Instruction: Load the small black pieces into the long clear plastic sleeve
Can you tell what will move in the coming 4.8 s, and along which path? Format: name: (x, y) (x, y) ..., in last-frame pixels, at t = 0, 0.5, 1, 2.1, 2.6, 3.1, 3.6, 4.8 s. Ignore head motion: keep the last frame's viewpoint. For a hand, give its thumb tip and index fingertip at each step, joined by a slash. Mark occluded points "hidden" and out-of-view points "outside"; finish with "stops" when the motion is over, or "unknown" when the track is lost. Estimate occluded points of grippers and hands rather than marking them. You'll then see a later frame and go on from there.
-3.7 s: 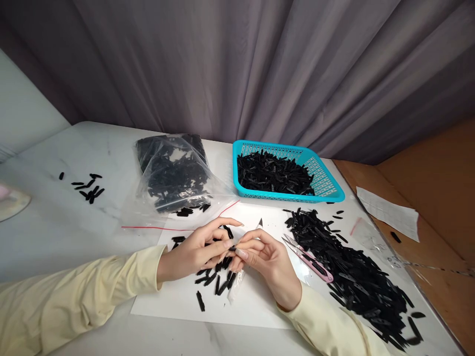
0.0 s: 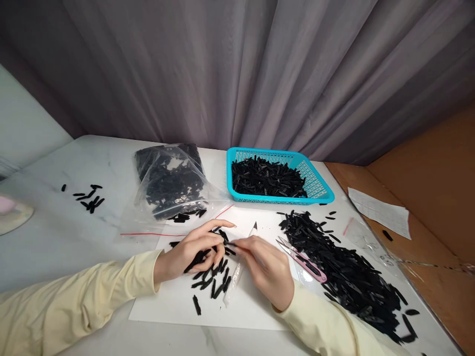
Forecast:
left hand: (221, 237)/(234, 229) (216, 222)/(234, 230) (223, 237)/(237, 231) (223, 242)/(235, 228) (214, 220)/(234, 225) (217, 222)/(228, 242) (226, 233)/(230, 231) (229, 236)/(204, 263)
right hand: (243, 244)/(234, 244) (224, 233)/(212, 234) (227, 244)/(224, 253) (232, 248)/(228, 253) (257, 193)/(254, 185) (206, 242)/(203, 250) (235, 239)/(226, 233) (232, 243)/(233, 246)

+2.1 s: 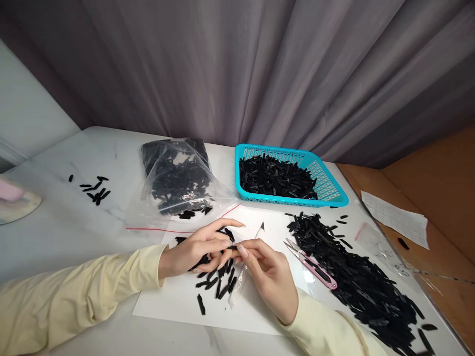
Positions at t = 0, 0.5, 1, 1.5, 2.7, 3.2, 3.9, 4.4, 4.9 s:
small black piece: hidden hidden hidden hidden hidden hidden hidden (215, 228) (233, 248)
left hand: (231, 242)/(243, 228) (222, 218)/(241, 224) (224, 221)/(235, 242) (234, 233)/(237, 231) (238, 236)/(210, 263) (238, 239)/(210, 263) (220, 211)/(234, 237) (221, 215)/(233, 239) (231, 243)/(243, 233)
right hand: (240, 249)/(235, 253) (268, 192)/(265, 184) (213, 241)/(209, 250) (244, 240)/(234, 233) (241, 244)/(241, 247) (239, 248)/(240, 246) (240, 214)/(228, 214) (219, 240)/(211, 248) (243, 249)/(234, 250)

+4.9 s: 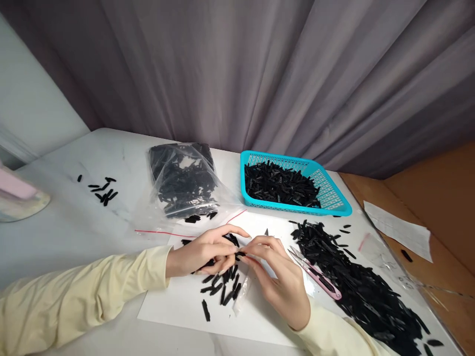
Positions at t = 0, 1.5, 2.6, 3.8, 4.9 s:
left hand: (238, 249)/(249, 240) (239, 245)/(250, 242) (225, 214)/(248, 236) (238, 240)/(248, 231) (242, 249)/(251, 234)
right hand: (250, 256)/(242, 257) (250, 256)/(241, 254) (201, 266)/(206, 268) (245, 242)/(243, 241) (251, 244)/(242, 235)

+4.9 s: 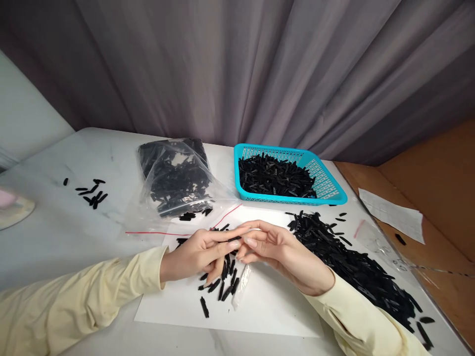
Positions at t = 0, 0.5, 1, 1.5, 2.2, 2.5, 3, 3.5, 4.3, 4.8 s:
left hand: (238, 244)/(247, 228) (239, 249)/(247, 230) (240, 248)/(247, 230) (222, 217)/(246, 221) (218, 210)/(242, 226) (226, 218)/(229, 249) (233, 233)/(243, 224) (231, 231)/(241, 223) (231, 232)/(242, 222) (229, 237)/(245, 222)
right hand: (246, 239)/(236, 230) (241, 238)/(242, 256) (242, 239)/(240, 256) (279, 182)/(274, 187) (201, 251)/(196, 260) (214, 240)/(213, 247) (234, 235)/(236, 239) (233, 235)/(233, 253) (234, 236)/(234, 255) (235, 239)/(239, 260)

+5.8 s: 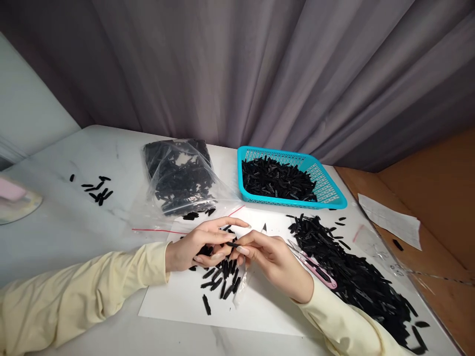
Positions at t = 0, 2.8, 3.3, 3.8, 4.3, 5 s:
handful of small black pieces: (206, 250) hidden (227, 245) (222, 255) (224, 254) (236, 252)
right hand: (238, 245)/(237, 256) (234, 291)/(227, 274) (236, 269)/(223, 255) (263, 290)/(261, 295) (277, 294)/(269, 295) (274, 296)/(267, 294)

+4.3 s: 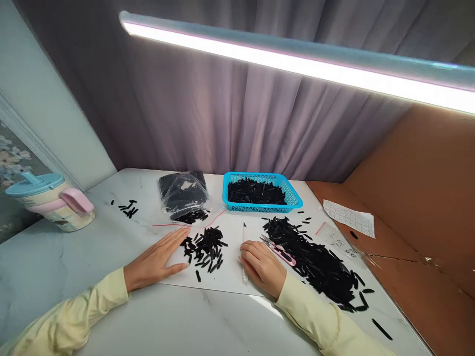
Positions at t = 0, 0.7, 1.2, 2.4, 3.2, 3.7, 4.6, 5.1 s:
handful of small black pieces: (211, 240) (219, 237) (222, 247) (208, 230) hidden hidden (216, 221) (214, 212)
left hand: (183, 263)/(190, 231) (228, 245)/(228, 220) (233, 260)/(231, 243) (220, 216)/(219, 223) (222, 225)/(205, 233) (215, 257)/(203, 264) (221, 201)/(226, 207) (219, 199)/(217, 203)
right hand: (242, 258)/(239, 262) (241, 259)/(238, 262) (241, 259)/(238, 262) (241, 259)/(238, 262) (241, 259)/(238, 263) (241, 259)/(238, 262) (222, 231)/(214, 225) (220, 216)/(220, 220)

